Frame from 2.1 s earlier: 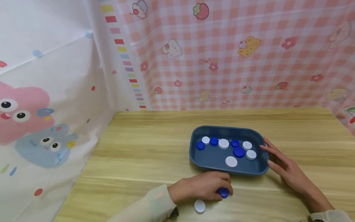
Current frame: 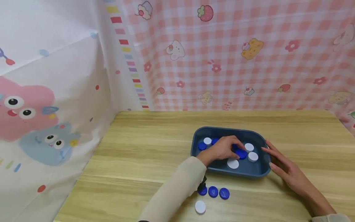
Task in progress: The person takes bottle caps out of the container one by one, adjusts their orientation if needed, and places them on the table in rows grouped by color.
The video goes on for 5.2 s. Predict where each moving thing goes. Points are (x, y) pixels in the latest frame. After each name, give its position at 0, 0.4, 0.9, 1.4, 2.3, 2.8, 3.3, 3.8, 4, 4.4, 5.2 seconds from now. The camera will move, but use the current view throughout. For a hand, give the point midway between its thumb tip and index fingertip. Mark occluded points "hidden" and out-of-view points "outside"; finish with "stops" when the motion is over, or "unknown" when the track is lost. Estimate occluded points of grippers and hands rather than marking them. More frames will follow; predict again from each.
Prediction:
large blue bottle cap: (241, 154) (241, 155) (240, 157) (240, 158) (240, 158) (241, 159) (244, 180) (240, 196) stops
left hand: (238, 152) (239, 154) (241, 157) (241, 158) (241, 157) (242, 159) (244, 179) (241, 193) (240, 196) (239, 195) (237, 195)

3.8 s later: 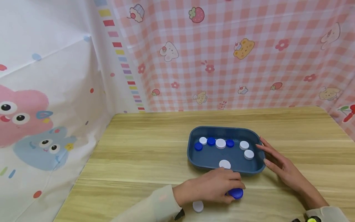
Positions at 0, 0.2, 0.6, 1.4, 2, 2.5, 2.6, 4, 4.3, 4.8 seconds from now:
left hand: (236, 191) (236, 194) (235, 192) (233, 193) (243, 188) (240, 150) (238, 146) (221, 144) stops

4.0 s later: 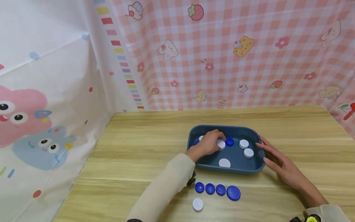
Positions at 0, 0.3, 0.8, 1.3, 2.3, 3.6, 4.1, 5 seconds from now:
large white bottle cap: (221, 144) (221, 144) (220, 145) (226, 162) (218, 204) (212, 209) stops
left hand: (221, 143) (221, 143) (222, 145) (228, 162) (219, 201) (214, 207) (213, 207) (221, 193)

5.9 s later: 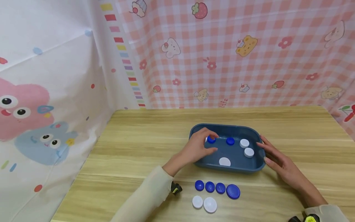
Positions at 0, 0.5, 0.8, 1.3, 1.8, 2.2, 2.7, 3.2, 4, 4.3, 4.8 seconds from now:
large white bottle cap: (225, 162) (225, 162) (225, 162) (225, 162) (225, 161) (224, 161) (223, 154) (227, 165) (228, 209) (228, 212) (226, 212)
left hand: (215, 142) (213, 139) (218, 150) (222, 159) (224, 161) (224, 161) (223, 155) (227, 166) (227, 205) (227, 208) (225, 209)

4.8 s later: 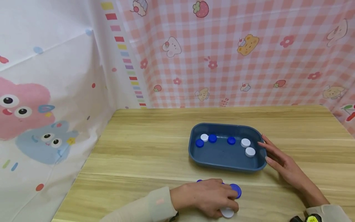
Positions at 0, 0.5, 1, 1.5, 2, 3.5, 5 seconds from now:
small blue bottle cap: (212, 138) (212, 138) (212, 138) (212, 138) hidden (214, 141) (221, 145)
left hand: (226, 209) (226, 209) (227, 211) (232, 196) (222, 150) (213, 141) (223, 145)

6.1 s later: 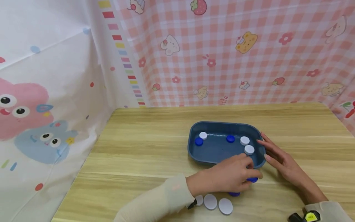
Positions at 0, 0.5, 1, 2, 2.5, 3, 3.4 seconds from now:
small blue bottle cap: (252, 179) (254, 194) (250, 195) (247, 194) (245, 192) stops
left hand: (252, 177) (253, 191) (248, 193) (246, 191) (246, 171) (219, 143) (205, 136)

